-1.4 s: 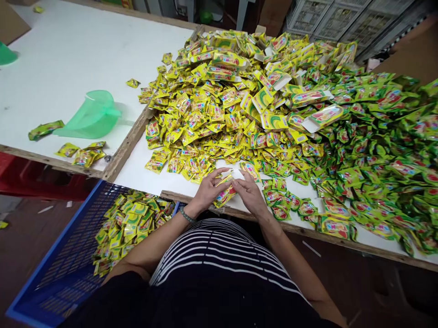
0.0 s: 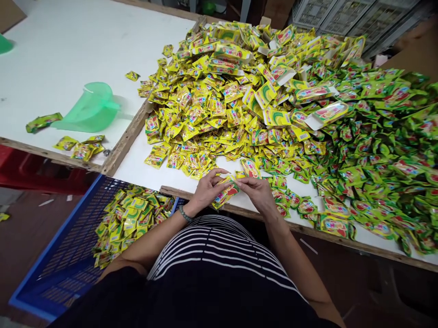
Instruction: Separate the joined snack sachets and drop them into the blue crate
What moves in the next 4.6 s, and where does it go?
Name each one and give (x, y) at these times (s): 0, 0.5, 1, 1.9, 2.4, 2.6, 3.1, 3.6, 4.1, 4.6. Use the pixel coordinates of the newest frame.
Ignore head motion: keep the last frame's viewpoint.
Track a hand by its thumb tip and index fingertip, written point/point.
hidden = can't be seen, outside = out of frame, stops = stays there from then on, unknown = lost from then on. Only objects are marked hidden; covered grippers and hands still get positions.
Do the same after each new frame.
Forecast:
small yellow snack box: (224, 193) (214, 194) hidden hidden hidden hidden hidden hidden hidden hidden
small yellow snack box: (250, 169) (250, 169) (250, 169) (229, 186) (225, 188) (224, 186) (221, 188) (218, 183) stops
green snack sachet: hidden hidden hidden (284, 176) (238, 180) (236, 178) hidden hidden hidden hidden
left hand: (233, 183)/(228, 175) (225, 179)/(219, 170) (186, 189)/(184, 169) (235, 181)/(231, 177) (228, 181)/(227, 180) (227, 178)/(226, 179) (226, 181)/(224, 180) (221, 176)/(218, 176) (223, 178)/(221, 175) (223, 179)/(224, 175)
right hand: (236, 183)/(233, 182) (223, 188)/(217, 181) (245, 179)/(257, 167) (279, 175)/(286, 171) (237, 179)/(239, 175) (236, 174)/(238, 174) (235, 180)/(236, 180) (234, 178)/(239, 177) (240, 179)/(239, 180) (236, 180)/(240, 183)

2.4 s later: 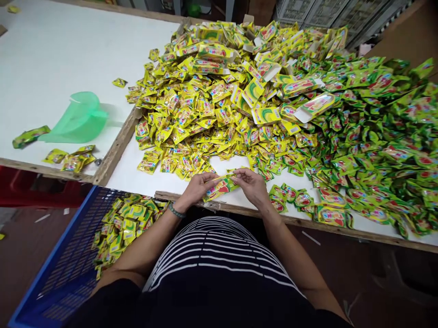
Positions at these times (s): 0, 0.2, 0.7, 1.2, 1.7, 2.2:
left hand: (223, 181)/(223, 181) (222, 179)/(221, 179) (221, 181)/(219, 181) (216, 177)/(213, 177) (218, 179)/(216, 176) (217, 180)/(219, 176)

